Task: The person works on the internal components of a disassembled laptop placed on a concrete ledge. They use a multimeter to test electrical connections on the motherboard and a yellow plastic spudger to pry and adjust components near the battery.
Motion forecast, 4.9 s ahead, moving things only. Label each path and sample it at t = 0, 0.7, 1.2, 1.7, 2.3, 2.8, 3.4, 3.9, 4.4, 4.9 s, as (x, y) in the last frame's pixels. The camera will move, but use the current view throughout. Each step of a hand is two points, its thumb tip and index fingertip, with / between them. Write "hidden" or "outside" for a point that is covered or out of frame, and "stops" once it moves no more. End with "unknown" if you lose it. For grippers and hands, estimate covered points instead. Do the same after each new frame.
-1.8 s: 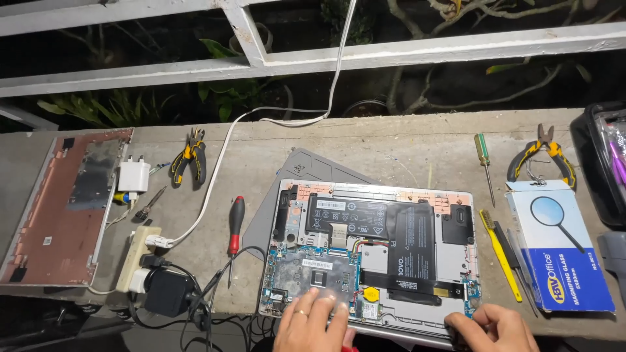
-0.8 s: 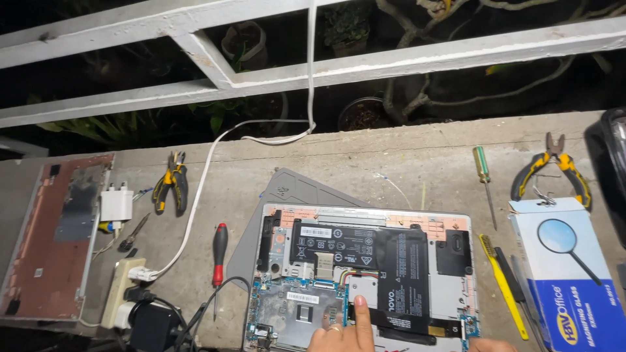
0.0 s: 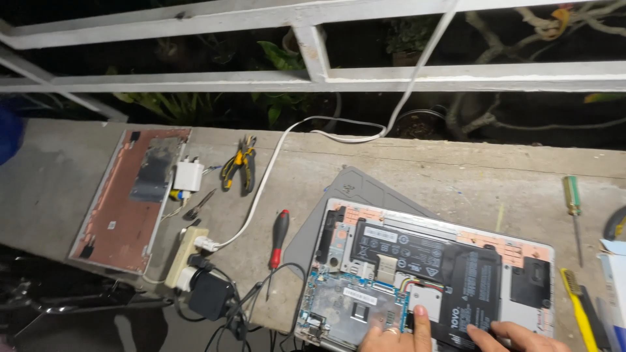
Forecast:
left hand: (421, 327)/(424, 307) (422, 333)/(408, 329) (382, 329)/(381, 324) (383, 326)/(380, 324) (385, 325)/(378, 313) (383, 331)/(381, 326) (380, 330)/(379, 323) stops
right hand: outside/(460, 328) outside/(469, 309) (460, 347)/(463, 309) (453, 349)/(462, 309) (471, 343)/(468, 307) outside/(459, 309) outside/(502, 332) outside/(565, 347) outside/(559, 327) outside/(532, 325)

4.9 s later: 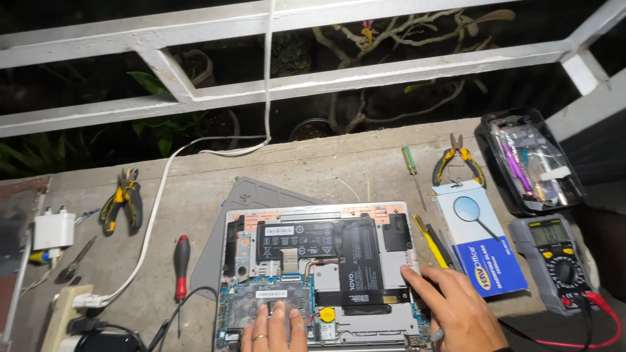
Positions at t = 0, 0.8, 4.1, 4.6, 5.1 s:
red multimeter probe: hidden outside hidden (226, 340) (219, 348)
black multimeter probe: (436, 336) hidden outside (469, 350) (460, 322)
left hand: (300, 319)/(297, 314) (293, 345)/(292, 327) unknown
right hand: (449, 328)/(406, 266) (433, 300)/(412, 261) outside/(421, 310) (425, 341)/(431, 300) (431, 318)/(428, 303)

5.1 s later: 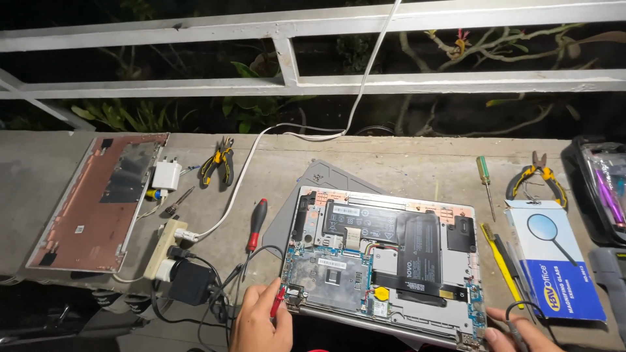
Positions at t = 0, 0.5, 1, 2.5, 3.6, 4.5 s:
red multimeter probe: (278, 301) (280, 303) (278, 300) (268, 297) (289, 297) (297, 289)
black multimeter probe: (516, 336) (519, 323) (514, 320) (362, 304) (332, 282) (316, 284)
left hand: (280, 305)/(278, 278) (285, 307)/(283, 282) (284, 303)/(283, 282) (271, 292)/(281, 283) (294, 298)/(295, 286) (294, 296)/(290, 305)
right hand: (485, 326)/(483, 312) (484, 318)/(490, 298) (488, 314)/(493, 299) (376, 336)/(364, 309) (341, 307)/(331, 299) (324, 308)/(314, 297)

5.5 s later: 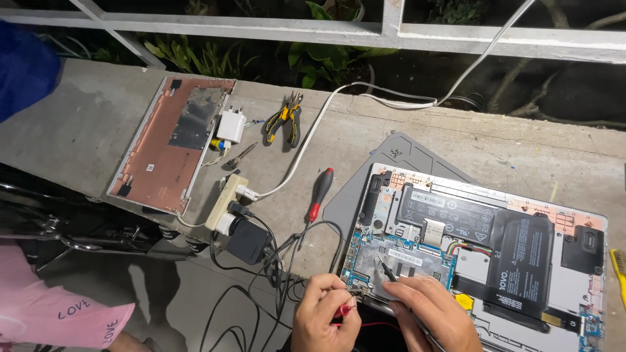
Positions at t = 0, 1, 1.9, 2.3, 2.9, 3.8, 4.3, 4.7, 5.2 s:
red multimeter probe: (345, 310) (325, 311) (331, 309) (329, 307) (329, 308) outside hidden hidden hidden
black multimeter probe: (389, 274) (364, 280) (371, 289) (377, 290) (389, 311) hidden hidden hidden hidden
yellow plastic brush tool: (620, 277) (620, 277) (620, 277) (620, 277) (620, 277) (620, 277) (623, 265) (622, 247) (464, 305)
left hand: (350, 301)/(351, 306) (351, 305)/(348, 293) (351, 299)/(355, 294) (349, 299)/(354, 295) (349, 302)/(356, 308) outside unknown
right hand: (396, 303)/(385, 290) (361, 299)/(359, 290) (370, 300)/(361, 293) (373, 302)/(368, 296) (387, 343)/(377, 319) unknown

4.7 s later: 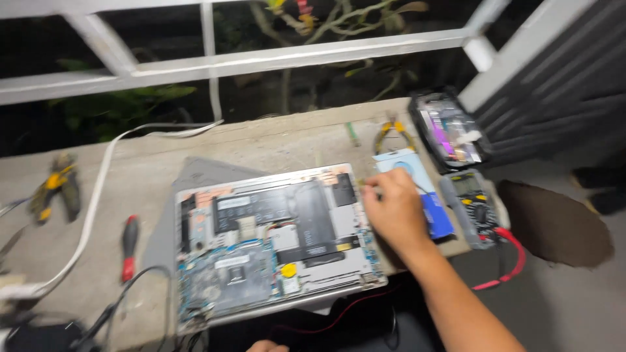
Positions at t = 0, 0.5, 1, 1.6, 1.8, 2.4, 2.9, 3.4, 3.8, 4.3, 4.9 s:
yellow plastic brush tool: (364, 184) (284, 284) (210, 309) (225, 310) (215, 307) (214, 305) (199, 313) (206, 307) (198, 309) (208, 303) (194, 325)
right hand: (369, 189)/(368, 185) (288, 298)/(277, 291) (215, 310)/(205, 309) (234, 308)/(216, 310) (226, 316)/(207, 307) (215, 312)/(214, 307) (204, 314)/(189, 313) (214, 307)/(199, 306) (201, 312)/(191, 310) (208, 310)/(202, 307) (196, 325)/(190, 327)

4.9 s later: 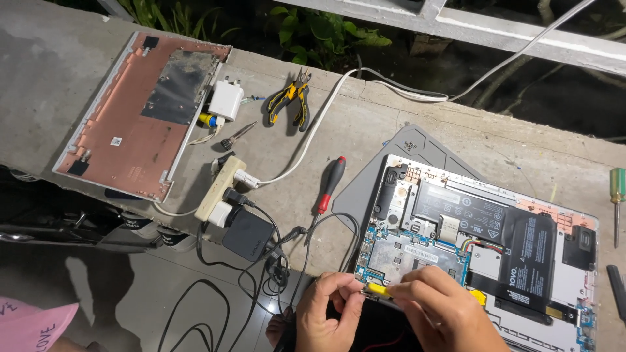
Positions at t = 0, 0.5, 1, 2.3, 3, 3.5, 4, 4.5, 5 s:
yellow plastic brush tool: (383, 290) (390, 289) (391, 293) (386, 289) (378, 305) (391, 293) (451, 259) (439, 232) (443, 232)
left hand: (358, 291)/(354, 280) (370, 291)/(365, 275) (366, 294)/(373, 288) (366, 294)/(372, 293) (367, 296)/(374, 290) (367, 295)/(373, 292) (366, 296)/(374, 288) stops
right hand: (403, 298)/(390, 295) (412, 299)/(395, 297) (417, 297)/(397, 295) (416, 289)/(393, 291) (400, 314)/(384, 306) (415, 297)/(397, 292) (476, 270)/(465, 261) (459, 241)/(455, 236) (467, 245)/(467, 248)

